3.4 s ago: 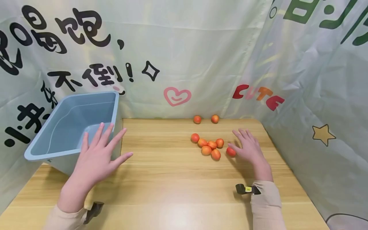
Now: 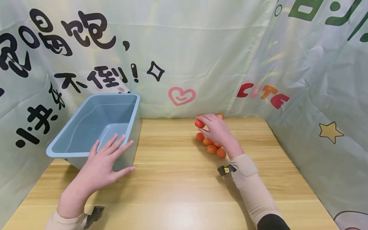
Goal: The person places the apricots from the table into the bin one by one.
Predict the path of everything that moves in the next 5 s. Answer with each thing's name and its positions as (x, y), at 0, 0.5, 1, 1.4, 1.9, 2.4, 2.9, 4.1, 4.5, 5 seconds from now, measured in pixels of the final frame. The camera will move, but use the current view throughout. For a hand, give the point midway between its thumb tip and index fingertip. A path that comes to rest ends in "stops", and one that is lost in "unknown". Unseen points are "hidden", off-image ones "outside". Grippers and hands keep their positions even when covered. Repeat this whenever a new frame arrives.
red apricot: (200, 123) (186, 122) (171, 118) (156, 118) (138, 116) (129, 117) (127, 118) (129, 122) stops
right hand: (200, 124) (188, 123) (171, 119) (156, 118) (138, 116) (127, 118) (127, 117) (161, 121) (175, 121) (190, 121)

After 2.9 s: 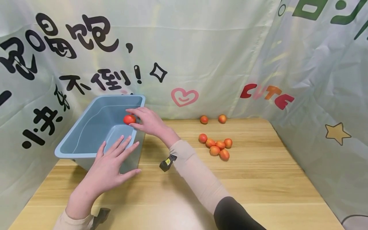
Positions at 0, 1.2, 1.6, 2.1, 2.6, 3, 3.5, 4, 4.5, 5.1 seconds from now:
red-orange apricot: (203, 138) (203, 138) (203, 138) (203, 138) (203, 138) (202, 137) (203, 136) (200, 132) (195, 129) (182, 127)
right hand: (130, 118) (164, 122) (177, 122) (192, 123) (202, 129) (203, 134) (203, 136) (201, 132) (194, 127) (181, 127)

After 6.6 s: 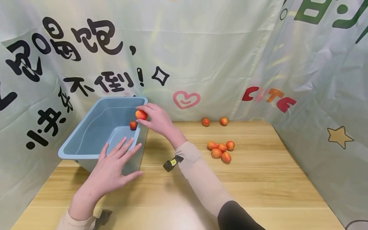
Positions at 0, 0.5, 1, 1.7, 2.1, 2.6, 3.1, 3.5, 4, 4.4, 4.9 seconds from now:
red-orange apricot: (141, 115) (133, 117) (132, 121) hidden hidden hidden hidden hidden hidden hidden hidden
right hand: (139, 115) (131, 117) (130, 119) (138, 120) (148, 123) (162, 128) (180, 131) (192, 135) (204, 139) (210, 141) (212, 145)

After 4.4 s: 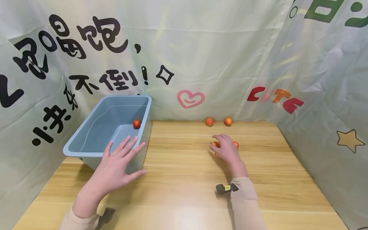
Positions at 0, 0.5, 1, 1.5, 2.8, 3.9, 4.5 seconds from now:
oval orange apricot: (215, 145) (215, 145) (214, 144) (210, 142) (186, 136) (164, 122) (151, 117)
right hand: (214, 141) (216, 145) (215, 144) (210, 142) (185, 136) (163, 123) (150, 117)

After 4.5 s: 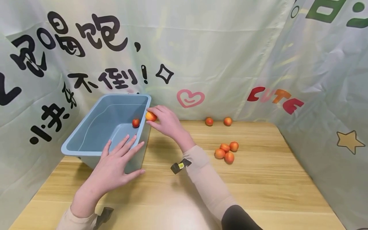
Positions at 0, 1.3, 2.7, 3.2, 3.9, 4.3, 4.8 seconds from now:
oval orange apricot: (151, 116) (135, 125) hidden hidden hidden hidden hidden
right hand: (149, 116) (135, 118) (167, 134) (184, 137) (206, 144) (213, 147) (219, 152)

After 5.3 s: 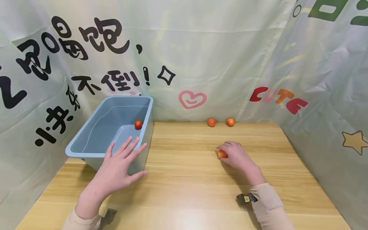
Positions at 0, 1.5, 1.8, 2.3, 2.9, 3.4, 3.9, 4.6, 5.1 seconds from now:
orange apricot: (222, 154) (200, 144) (193, 142) (182, 140) (170, 135) (162, 129) (151, 123) (140, 122) (137, 123)
right hand: (223, 154) (200, 145) (193, 142) (182, 140) (169, 135) (161, 129) (150, 123) (138, 122) (135, 123)

